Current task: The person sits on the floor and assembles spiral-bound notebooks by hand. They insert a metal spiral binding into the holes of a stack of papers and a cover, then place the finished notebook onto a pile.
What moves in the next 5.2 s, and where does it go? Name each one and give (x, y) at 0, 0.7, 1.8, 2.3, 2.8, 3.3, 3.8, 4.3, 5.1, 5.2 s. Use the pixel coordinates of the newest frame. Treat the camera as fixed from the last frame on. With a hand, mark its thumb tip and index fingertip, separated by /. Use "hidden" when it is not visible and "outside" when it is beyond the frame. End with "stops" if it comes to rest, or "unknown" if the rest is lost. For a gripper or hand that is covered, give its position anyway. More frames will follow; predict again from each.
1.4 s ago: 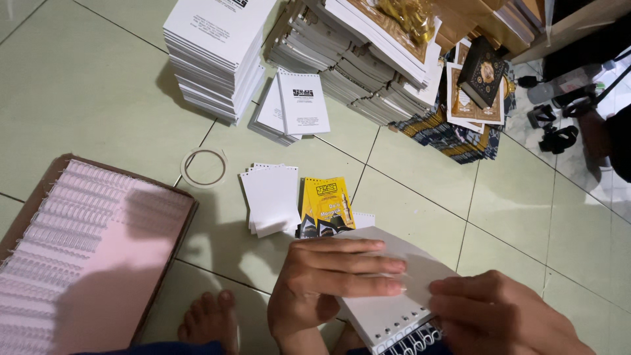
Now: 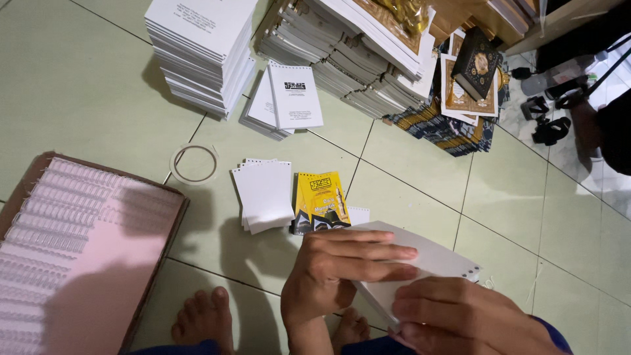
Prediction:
white spiral-bound notebook: (409, 273) (405, 280) (404, 303) (406, 303) (400, 307) (399, 304) (394, 305) (385, 299) (390, 302) (391, 302)
left hand: (374, 257)/(410, 271) (365, 284)/(409, 271) (360, 321)/(406, 312) (335, 335)/(412, 305) (345, 307)/(398, 311) (371, 302)/(399, 307) (339, 303)/(387, 307) (327, 314)/(379, 294) stops
right hand: (412, 344)/(404, 324) (415, 317)/(421, 306) outside/(443, 324) outside/(444, 326) (472, 347)/(451, 309) (466, 333)/(452, 308) (454, 328)/(456, 318) (454, 334)/(446, 316) (466, 330)/(458, 315) (474, 339)/(457, 305)

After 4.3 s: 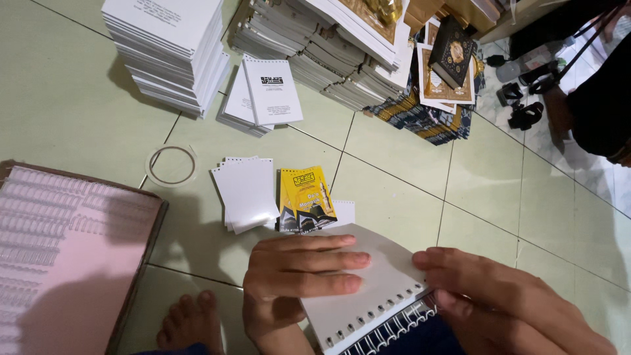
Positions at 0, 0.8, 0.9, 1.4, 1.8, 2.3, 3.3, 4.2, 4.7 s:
white spiral-bound notebook: (365, 288) (371, 291) (372, 291) (373, 287) (370, 289) (387, 228) (402, 234) (456, 249) (477, 265)
left hand: (306, 308)/(360, 284) (302, 314)/(361, 284) (303, 310)/(361, 284) (304, 315)/(364, 280) (319, 302)/(370, 275) (373, 254)/(366, 214) (379, 220)/(372, 213) (422, 236)/(409, 226) (439, 249)/(430, 239)
right hand: (433, 317)/(425, 300) (446, 313)/(438, 298) (454, 320)/(437, 289) (431, 318)/(439, 302) (416, 335)/(394, 328) (402, 243)/(395, 227) (401, 238)/(420, 237) (455, 248)/(451, 239) (481, 260)/(476, 260)

